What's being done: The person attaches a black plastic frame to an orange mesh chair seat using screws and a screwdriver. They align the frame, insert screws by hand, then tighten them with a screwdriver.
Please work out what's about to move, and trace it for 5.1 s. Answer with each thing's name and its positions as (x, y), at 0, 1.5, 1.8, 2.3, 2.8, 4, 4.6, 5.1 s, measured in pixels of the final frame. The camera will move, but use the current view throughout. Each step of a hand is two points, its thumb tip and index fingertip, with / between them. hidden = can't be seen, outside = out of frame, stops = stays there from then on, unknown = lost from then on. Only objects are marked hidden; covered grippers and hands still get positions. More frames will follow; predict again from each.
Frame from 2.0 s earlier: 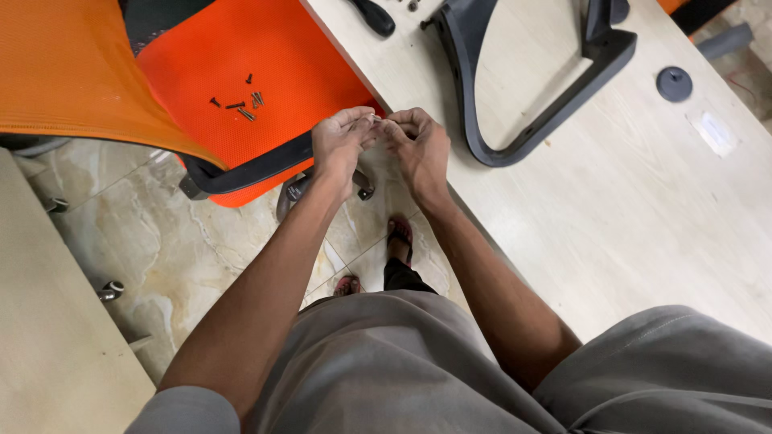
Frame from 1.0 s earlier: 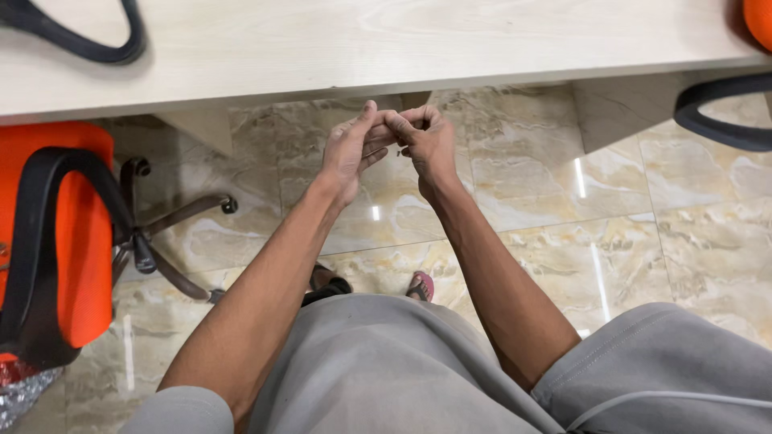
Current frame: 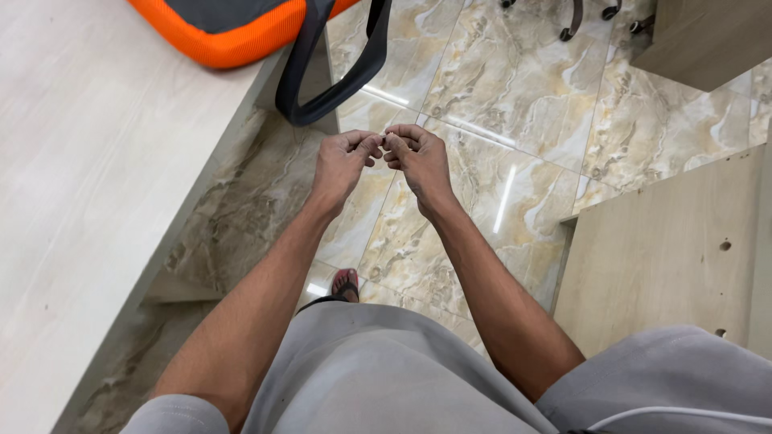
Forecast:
small metal screw: (382, 140) (371, 18) (366, 22) (363, 26) (360, 16) stops
black plastic armrest frame: (332, 66) outside outside stops
left hand: (377, 140)/(382, 139) (356, 11)/outside (356, 11)/outside (358, 11)/(355, 0) stops
right hand: (389, 134)/(385, 133) (379, 17)/(376, 10) (370, 23)/(369, 15) (364, 26)/(363, 21) (361, 17)/(357, 11) (359, 18)/(362, 13) (358, 19)/(362, 16) (360, 19)/(361, 10)

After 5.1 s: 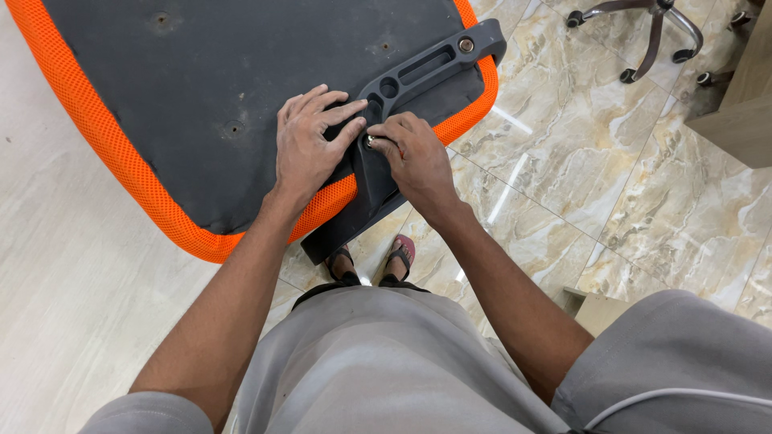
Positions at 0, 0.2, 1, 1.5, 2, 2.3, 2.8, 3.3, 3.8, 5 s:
small metal screw: (370, 140) (370, 138) (372, 139) (372, 138) (375, 140) (372, 139) (371, 140) (375, 142) (373, 144) (378, 168)
black plastic armrest frame: (374, 117) (374, 118) (377, 117) (377, 116) (378, 116) (378, 118) (378, 118) (378, 119) (379, 119) (388, 137)
left hand: (363, 126)/(361, 109) (362, 127)/(362, 108) (365, 127)/(365, 109) (365, 127)/(365, 109) (365, 125)/(366, 109) (365, 127)/(365, 110) (364, 128)/(364, 110) (365, 127)/(364, 109) (364, 129)/(364, 111) (370, 144)/(373, 130)
right hand: (370, 143)/(372, 129) (364, 147)/(382, 140) (367, 144)/(382, 136) (366, 144)/(384, 137) (356, 148)/(375, 125) (369, 143)/(384, 140) (364, 147)/(383, 145) (360, 152)/(380, 133) (367, 149)/(366, 136) (375, 174)/(380, 162)

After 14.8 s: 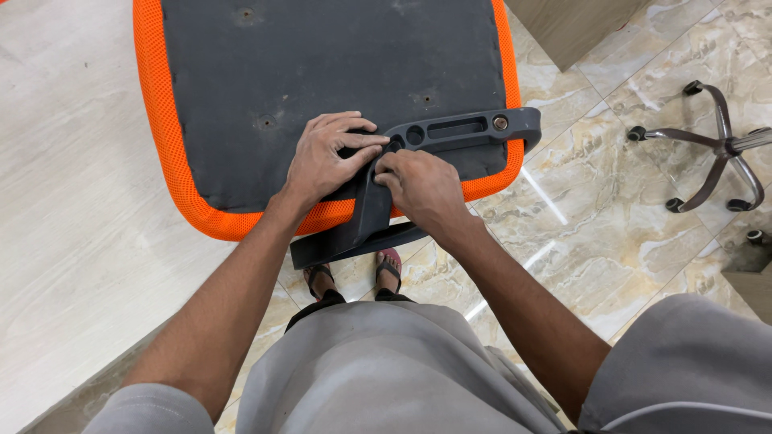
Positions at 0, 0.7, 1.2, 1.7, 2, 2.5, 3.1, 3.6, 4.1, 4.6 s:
small metal screw: (378, 174) (376, 176) (374, 177) (376, 176) (377, 179) (378, 178) (377, 181) (376, 178) (369, 177) (358, 180)
black plastic armrest frame: (396, 147) (394, 147) (392, 147) (393, 149) (394, 150) (395, 152) (394, 154) (392, 151) (386, 151) (372, 152)

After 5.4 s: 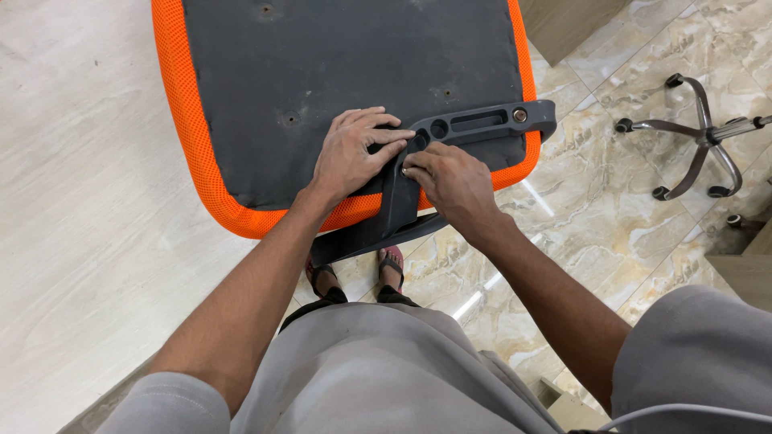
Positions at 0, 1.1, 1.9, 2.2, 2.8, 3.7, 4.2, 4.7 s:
small metal screw: (405, 169) (406, 190) (451, 343) (451, 343) hidden hidden hidden hidden
black plastic armrest frame: (421, 142) (423, 164) (470, 229) (470, 229) hidden hidden hidden hidden
left hand: (403, 148)/(409, 138) (398, 151)/(402, 138) (203, 243)/(202, 230) (97, 379)/(104, 366) outside outside outside outside
right hand: (406, 173)/(409, 166) (399, 178)/(403, 172) (226, 259)/(227, 245) (124, 380)/(125, 361) outside outside outside outside

